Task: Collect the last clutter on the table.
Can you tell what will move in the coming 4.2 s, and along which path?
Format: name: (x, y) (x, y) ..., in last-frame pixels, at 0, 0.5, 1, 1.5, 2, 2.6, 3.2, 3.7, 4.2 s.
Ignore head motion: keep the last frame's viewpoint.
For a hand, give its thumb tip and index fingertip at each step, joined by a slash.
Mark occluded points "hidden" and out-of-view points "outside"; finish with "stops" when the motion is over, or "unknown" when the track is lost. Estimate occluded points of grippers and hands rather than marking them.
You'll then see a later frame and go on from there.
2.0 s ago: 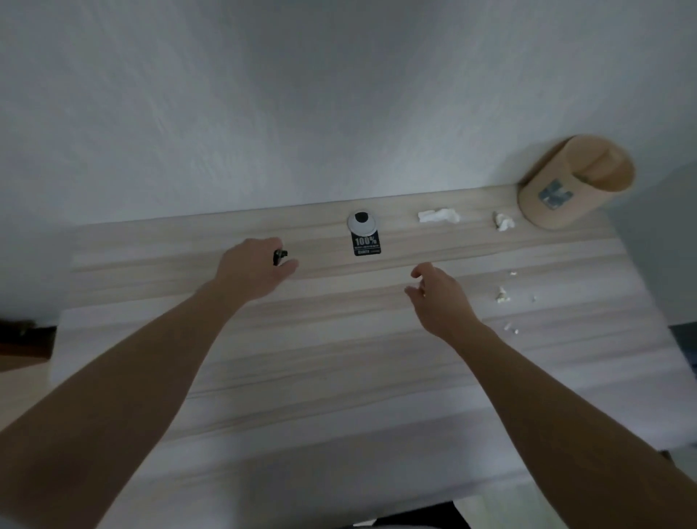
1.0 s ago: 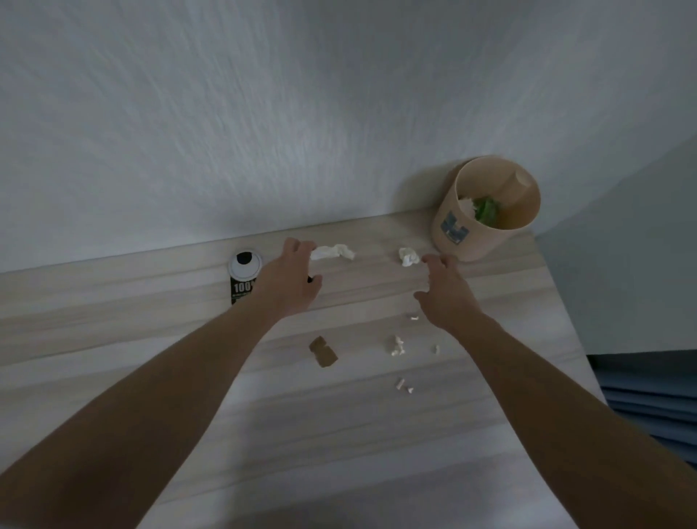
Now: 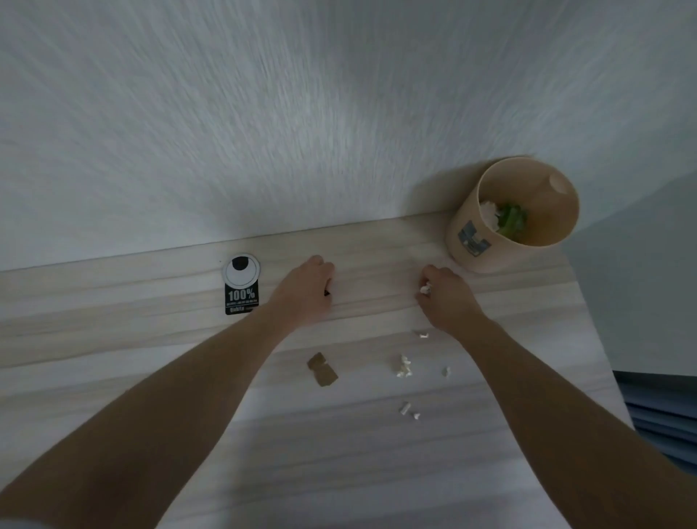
black wrapper: (327, 292) hidden hidden hidden hidden hidden (381, 381) (385, 386) (384, 389)
crumpled white tissue wad: (425, 289) (430, 324) (414, 362) (403, 375) (410, 389) (461, 405) (466, 375) (458, 369) (455, 357)
brown cardboard scrap: (322, 369) (322, 369) (327, 369) (323, 378) (310, 386) (339, 387) hidden hidden (389, 388)
crumpled white paper bits: (404, 366) (404, 366) (404, 366) (400, 377) (395, 388) hidden hidden hidden hidden
left hand: (321, 290)/(324, 289) (318, 345)/(325, 329) (333, 382)/(318, 353) (330, 392)/(314, 368) (317, 392)/(304, 393) (344, 391)/(351, 392) (394, 382)/(386, 364) (385, 384)/(387, 384) (396, 391)/(394, 395)
right hand: (421, 294)/(424, 290) (425, 329)/(427, 324) (401, 376)/(409, 356) (393, 379)/(400, 375) (400, 394)/(404, 387) (460, 415)/(448, 402) (452, 378)/(456, 361) (445, 374)/(444, 362) (451, 361)/(450, 361)

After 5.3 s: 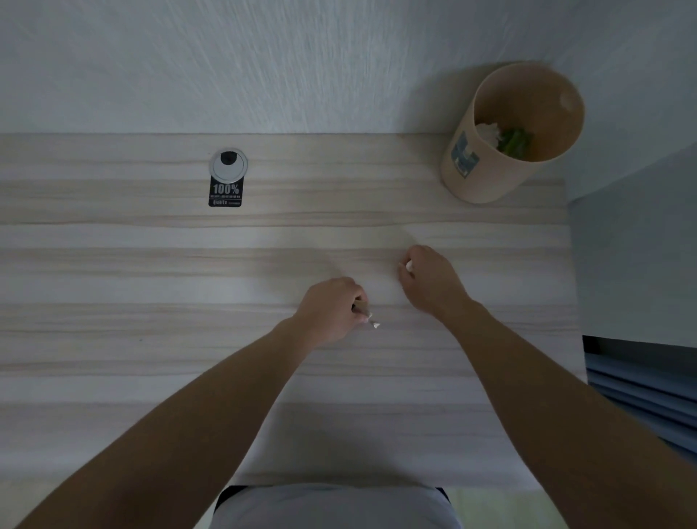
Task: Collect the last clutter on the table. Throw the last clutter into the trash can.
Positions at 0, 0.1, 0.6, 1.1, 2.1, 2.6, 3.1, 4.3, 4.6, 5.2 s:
black wrapper: (354, 308) (354, 309) (358, 312) (330, 315) (346, 292) (440, 196) (523, 89) (500, 144) stops
crumpled white tissue wad: (409, 265) (418, 276) (400, 328) (379, 330) (483, 374) (659, 319) outside (656, 228) (637, 237) (621, 237)
brown cardboard scrap: (359, 309) (361, 309) (363, 312) (332, 317) (343, 315) (476, 220) hidden hidden hidden hidden
small white paper strip: (369, 316) (370, 317) (366, 310) (342, 312) hidden hidden (517, 215) (517, 215) (517, 215) (500, 221)
left hand: (369, 315)/(366, 307) (369, 318)/(365, 308) (368, 315)/(365, 314) (338, 318)/(333, 317) (337, 318)/(330, 322) (465, 232)/(460, 236) (577, 100)/(589, 103) (525, 214)/(529, 171) (495, 233)/(499, 213) (481, 220)/(475, 222)
right hand: (403, 266)/(408, 269) (412, 278)/(416, 280) (396, 330)/(392, 320) (377, 330)/(376, 326) (480, 379)/(472, 372) (646, 323)/(651, 325) outside (644, 239)/(648, 238) (631, 238)/(631, 241) (613, 241)/(614, 242)

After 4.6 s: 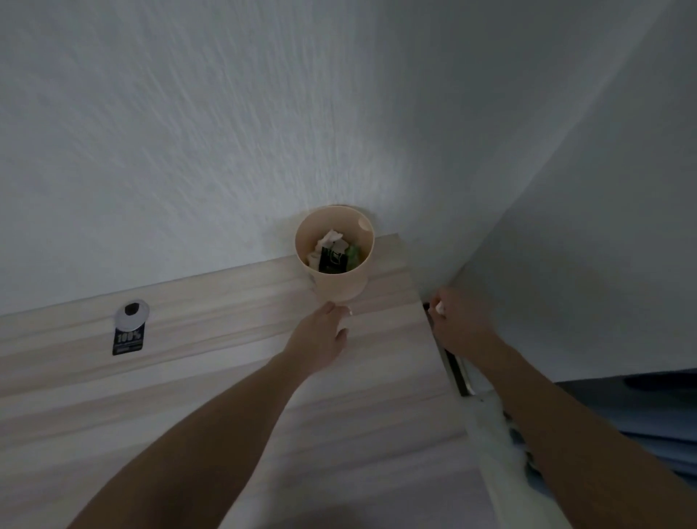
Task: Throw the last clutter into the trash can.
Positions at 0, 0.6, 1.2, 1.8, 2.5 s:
crumpled white tissue wad: (440, 309) (437, 309) (423, 299) (423, 276) (323, 221)
left hand: (346, 327)/(349, 309) (348, 314)/(346, 316) (340, 269)/(337, 277) (321, 241)/(312, 213) (190, 269)/(178, 241)
right hand: (436, 311)/(438, 313) (434, 313)/(432, 314) (421, 305)/(416, 305) (421, 279)/(419, 282) (316, 232)/(313, 205)

